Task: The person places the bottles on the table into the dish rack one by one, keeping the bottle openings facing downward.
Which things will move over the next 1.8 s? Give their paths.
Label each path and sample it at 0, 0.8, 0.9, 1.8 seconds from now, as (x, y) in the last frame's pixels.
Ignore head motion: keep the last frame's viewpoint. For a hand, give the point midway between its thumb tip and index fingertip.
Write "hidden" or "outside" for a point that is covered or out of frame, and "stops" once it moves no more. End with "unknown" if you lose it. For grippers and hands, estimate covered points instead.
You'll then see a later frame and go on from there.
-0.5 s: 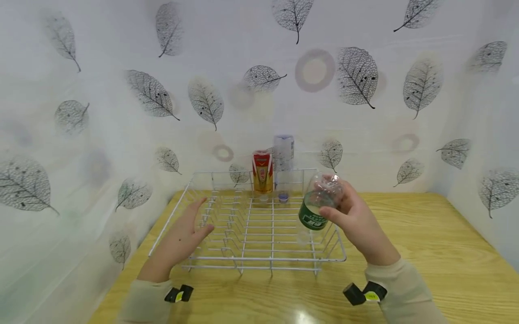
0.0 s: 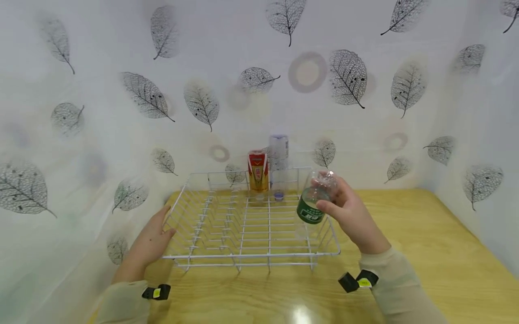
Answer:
clear plastic bottle with green label: (313, 203) (310, 173) (308, 169) (297, 167)
right hand: (319, 186) (312, 157) (310, 151) (301, 149)

